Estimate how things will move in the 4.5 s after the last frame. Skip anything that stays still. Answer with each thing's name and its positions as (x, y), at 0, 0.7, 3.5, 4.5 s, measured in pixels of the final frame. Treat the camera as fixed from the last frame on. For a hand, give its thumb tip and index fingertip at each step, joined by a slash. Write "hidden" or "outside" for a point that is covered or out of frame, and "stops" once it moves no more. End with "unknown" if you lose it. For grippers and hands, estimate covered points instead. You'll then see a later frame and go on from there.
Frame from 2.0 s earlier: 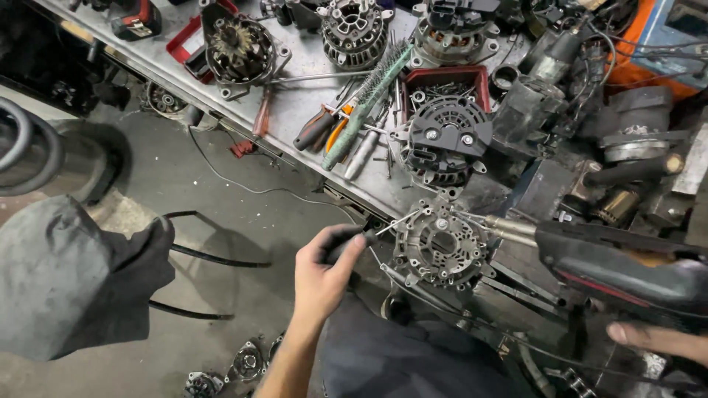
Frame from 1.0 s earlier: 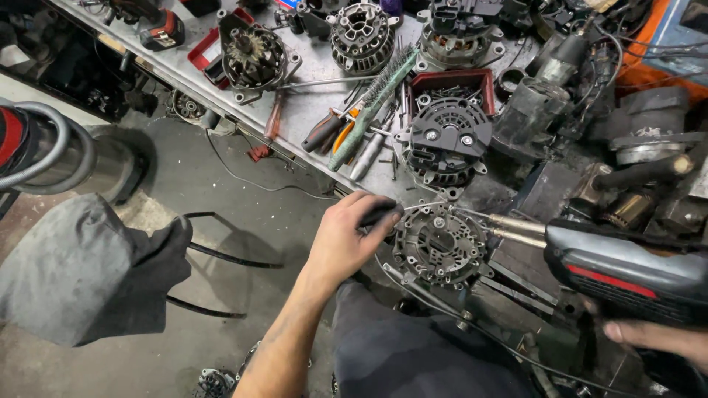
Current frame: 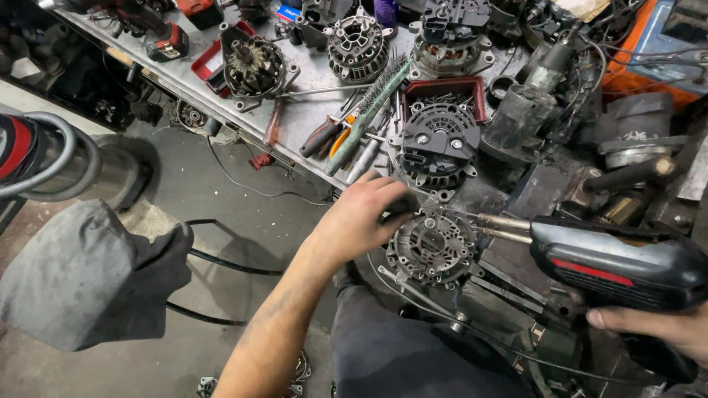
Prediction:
left hand: (407, 220)/(405, 200) (466, 181)/(469, 168) (514, 177)/(528, 162) (459, 158)/(474, 160)

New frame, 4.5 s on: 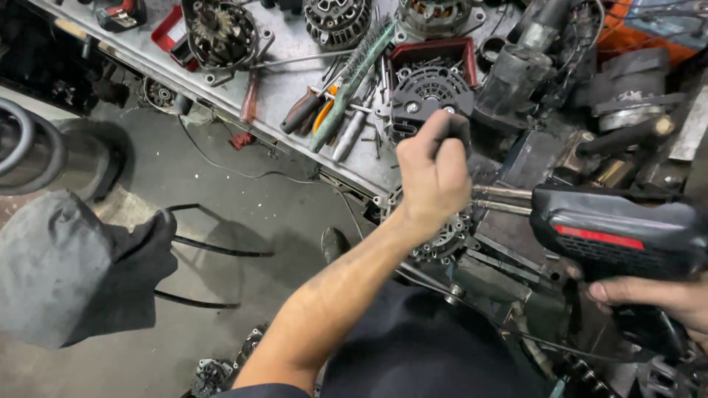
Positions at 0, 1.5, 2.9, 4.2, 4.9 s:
left hand: (449, 133)/(465, 135) (418, 154)/(415, 143) (454, 137)/(468, 125) (404, 125)/(400, 115) (413, 123)/(414, 112)

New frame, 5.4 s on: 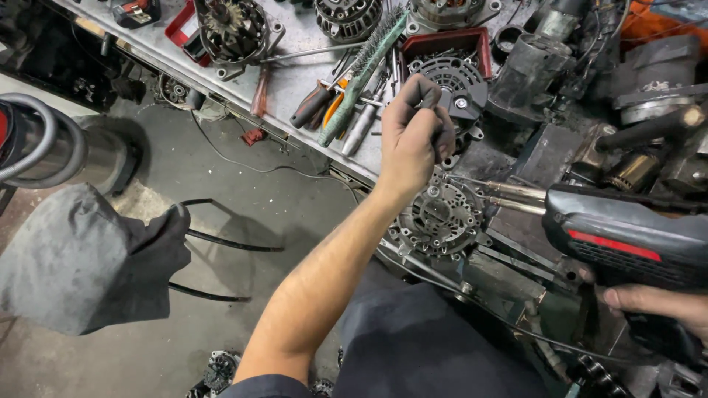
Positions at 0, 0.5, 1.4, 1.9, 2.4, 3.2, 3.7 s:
black and red soldering gun: (633, 235) (634, 231) (641, 221) (644, 220) (640, 222) (637, 226) (633, 227)
thin silver solder wire: (444, 169) (444, 162) (445, 153) (449, 155) hidden hidden hidden
left hand: (435, 112)/(435, 108) (429, 76)/(421, 65) (452, 70)/(436, 40) (485, 67)/(485, 44) (523, 130)/(556, 98) (530, 133)/(555, 108) (503, 124)/(517, 95)
right hand: (604, 300)/(590, 234) (607, 294)/(587, 228) (618, 290)/(599, 214) (621, 288)/(599, 220) (616, 290)/(597, 219) (611, 292)/(596, 226) (608, 293)/(597, 224)

